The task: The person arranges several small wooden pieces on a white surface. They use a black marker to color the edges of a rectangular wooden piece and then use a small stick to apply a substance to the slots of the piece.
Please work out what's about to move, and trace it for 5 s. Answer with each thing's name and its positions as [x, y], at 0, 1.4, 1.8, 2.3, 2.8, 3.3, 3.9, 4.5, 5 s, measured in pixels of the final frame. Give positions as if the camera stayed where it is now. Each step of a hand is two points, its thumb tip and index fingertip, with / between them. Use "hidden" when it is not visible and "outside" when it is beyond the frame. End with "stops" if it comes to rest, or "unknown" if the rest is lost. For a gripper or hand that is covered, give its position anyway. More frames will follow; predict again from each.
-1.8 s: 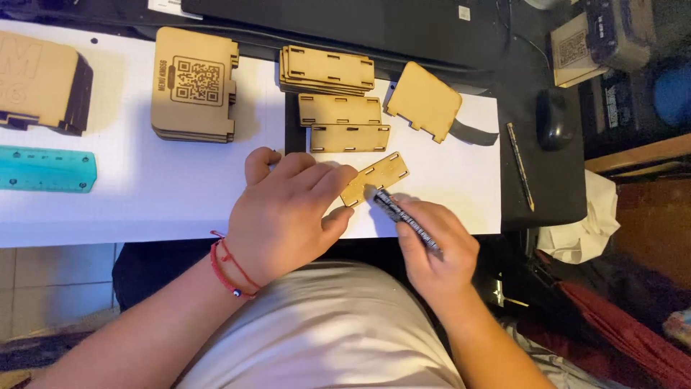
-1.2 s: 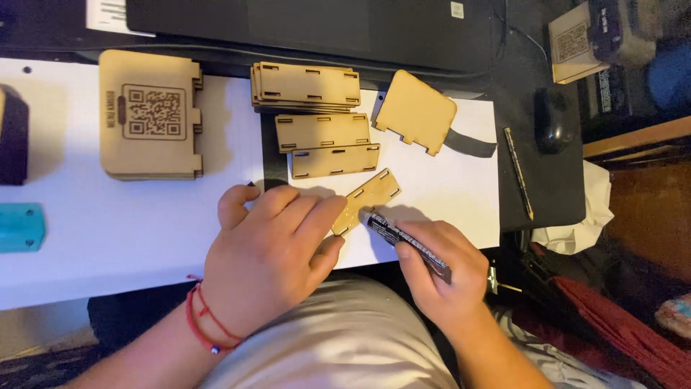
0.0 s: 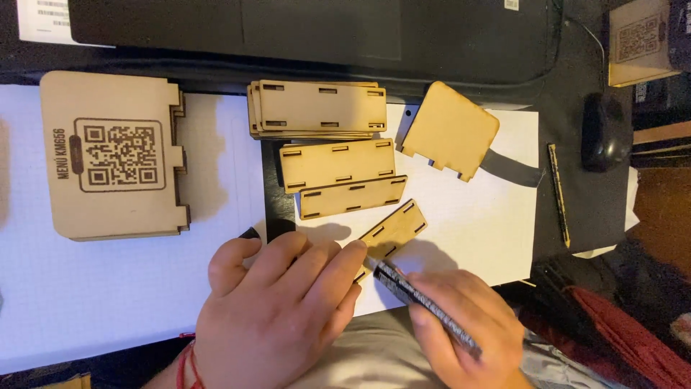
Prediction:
black glue tube: [424, 305] [460, 280] [441, 291] [432, 298] [444, 288] [426, 294] [443, 287] [436, 281] [415, 305]
right hand: [420, 306]/[420, 279] [451, 279]/[449, 259] [435, 284]/[436, 261] [424, 290]/[420, 268] [429, 284]/[425, 262] [414, 289]/[412, 266] [429, 280]/[426, 259] [423, 280]/[422, 258] [407, 299]/[404, 273]

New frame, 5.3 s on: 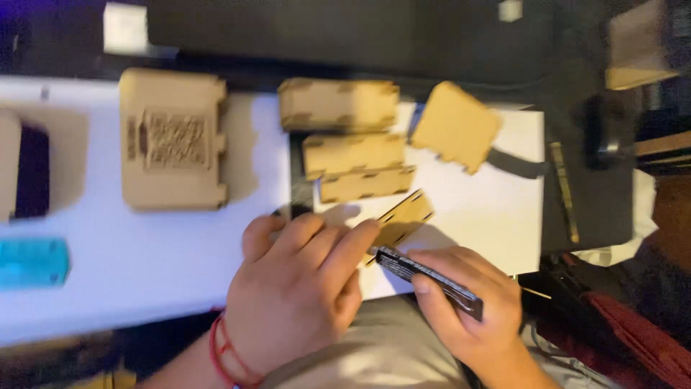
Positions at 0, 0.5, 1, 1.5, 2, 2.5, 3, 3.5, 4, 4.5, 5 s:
black glue tube: [426, 281] [508, 236] [631, 216] [646, 185] [608, 191] [584, 194] [582, 195] [583, 195] [574, 196] [594, 202] [574, 210]
small wooden stick: hidden hidden hidden hidden hidden hidden hidden hidden outside outside [649, 221]
left hand: [352, 266]/[375, 224] [349, 272]/[362, 226] [320, 216]/[324, 189] outside outside outside outside outside outside outside [646, 247]/[622, 221]
right hand: [421, 278]/[415, 258] [550, 257]/[535, 227] [648, 239]/[642, 209] [667, 195]/[649, 195] [649, 201]/[614, 201] [612, 199]/[595, 206] [607, 204]/[600, 206] [610, 203]/[598, 204] [600, 209]/[598, 190] [626, 224]/[624, 195] [593, 228]/[598, 196]

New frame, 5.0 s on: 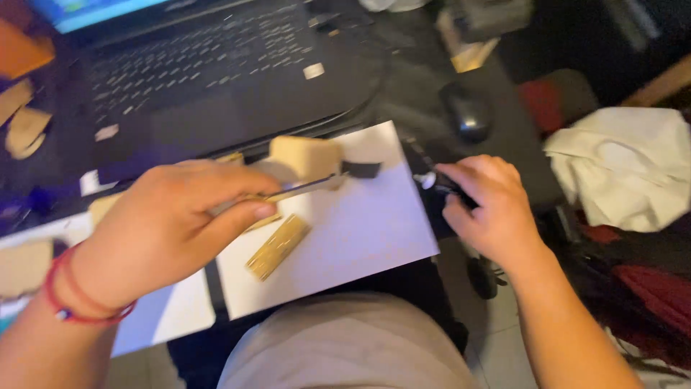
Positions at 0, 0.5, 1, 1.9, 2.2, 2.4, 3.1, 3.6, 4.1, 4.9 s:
black glue tube: [448, 186] [393, 198] stops
small wooden stick: [294, 191] [283, 289] [318, 257] [386, 280] [325, 276] [288, 264] [271, 250] [285, 223] [274, 242] [281, 218]
left hand: [271, 211]/[277, 197] [252, 290]/[258, 292] [260, 248]/[268, 246] [260, 227]/[260, 231] [226, 301]/[216, 280] [247, 296]/[218, 274] [240, 281]/[218, 279] stops
right hand: [453, 198]/[439, 169] [294, 303]/[293, 280] [322, 270]/[317, 266] [385, 288]/[392, 279] [328, 285]/[326, 275] [289, 265]/[291, 256] [273, 244]/[273, 241] [283, 219]/[283, 216] [274, 235]/[274, 232] [280, 215]/[280, 212]

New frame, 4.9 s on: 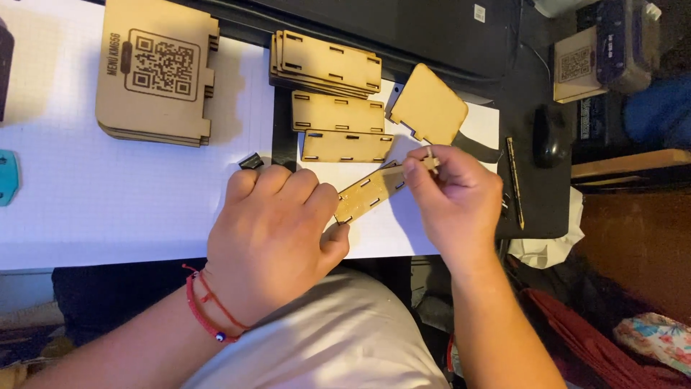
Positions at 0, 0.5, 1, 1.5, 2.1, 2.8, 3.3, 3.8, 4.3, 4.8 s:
slotted rectangular wooden piece: [369, 192] [367, 195] [366, 194] [367, 193] [368, 193] [379, 191] [391, 187] [404, 233] [414, 257] [469, 278]
small wooden stick: [410, 168] [404, 176] [400, 172] [423, 173] [415, 176] [429, 199] [436, 202] [492, 254] [579, 268] [558, 284]
left hand: [340, 223]/[317, 218] [338, 222]/[316, 218] [337, 222]/[316, 218] [336, 222]/[315, 219] [339, 221]/[315, 217] [364, 226]/[360, 184] [406, 216]/[397, 171] [433, 282]/[410, 209] [422, 299]/[436, 238] [508, 353]/[502, 269]
right hand: [411, 164]/[413, 161] [408, 168]/[408, 166] [404, 165]/[403, 164] [423, 172]/[423, 166] [417, 170]/[418, 164] [428, 199]/[428, 195] [434, 204]/[435, 199] [490, 288]/[516, 289] [576, 287]/[611, 293] [562, 298]/[594, 317]

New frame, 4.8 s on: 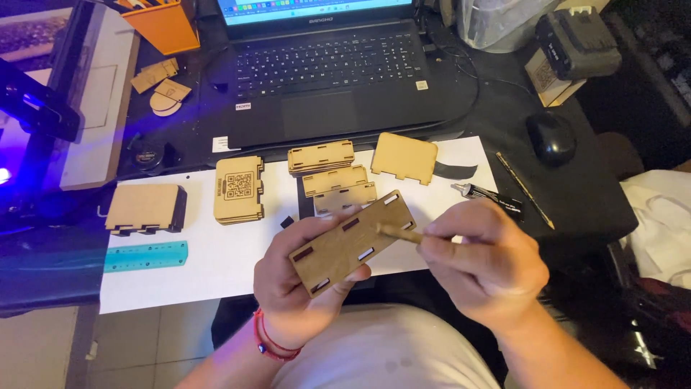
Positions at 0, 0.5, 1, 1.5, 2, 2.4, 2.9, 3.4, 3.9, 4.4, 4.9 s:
slotted rectangular wooden piece: [352, 242] [353, 238] [362, 242] [357, 231] [367, 234] [360, 241] [351, 242] [338, 254] [343, 267] [342, 276] [339, 280]
small wooden stick: [407, 234] [440, 229] [414, 224] [415, 219] [401, 234] [415, 215] [449, 212] [440, 224] [449, 258] [455, 228] [437, 216]
left hand: [364, 273]/[328, 223] [366, 266]/[325, 221] [372, 260]/[336, 225] [365, 249]/[331, 214] [383, 257]/[342, 216] [359, 255]/[334, 224] [372, 267]/[322, 224] [352, 285]/[313, 230] [357, 300]/[319, 241] [347, 314]/[317, 249] [343, 320]/[319, 252]
right hand: [425, 245]/[431, 249] [444, 237]/[447, 245] [415, 235]/[419, 238] [424, 234]/[423, 237] [414, 247]/[416, 255] [423, 227]/[421, 233] [457, 227]/[458, 233] [457, 228]/[458, 227] [466, 252]/[466, 253] [475, 234]/[473, 234] [463, 225]/[461, 225]

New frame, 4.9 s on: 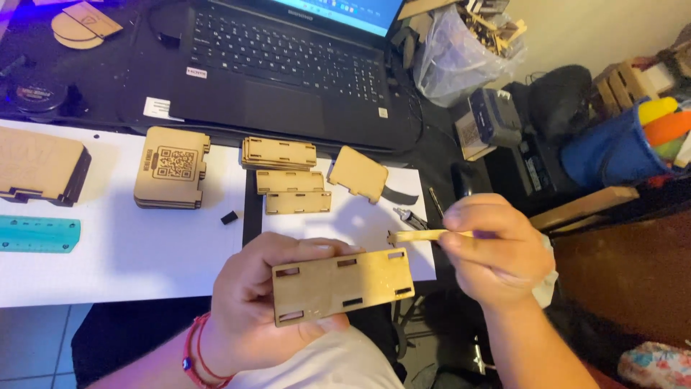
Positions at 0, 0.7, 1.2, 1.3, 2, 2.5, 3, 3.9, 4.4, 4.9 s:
slotted rectangular wooden piece: [342, 286] [340, 296] [342, 301] [344, 301] [353, 262] [344, 264] [345, 266] [345, 275] [329, 300] [343, 266]
small wooden stick: [423, 234] [422, 269] [424, 268] [436, 249] [376, 260] [415, 261] [394, 283] [476, 268] [415, 265] [407, 294]
left hand: [342, 329]/[322, 254] [338, 335]/[320, 260] [341, 341]/[323, 264] [347, 341]/[328, 263] [368, 293]/[335, 245] [361, 290]/[326, 239] [362, 297]/[328, 241] [332, 301]/[342, 251] [304, 316]/[332, 264] [342, 305]/[322, 248]
right hand: [444, 246]/[446, 246] [443, 261]/[446, 261] [446, 266]/[448, 265] [453, 258]/[456, 258] [384, 284]/[389, 282] [416, 285]/[423, 287] [407, 298]/[413, 296] [496, 285]/[505, 275] [460, 304]/[449, 276] [427, 315]/[435, 297]

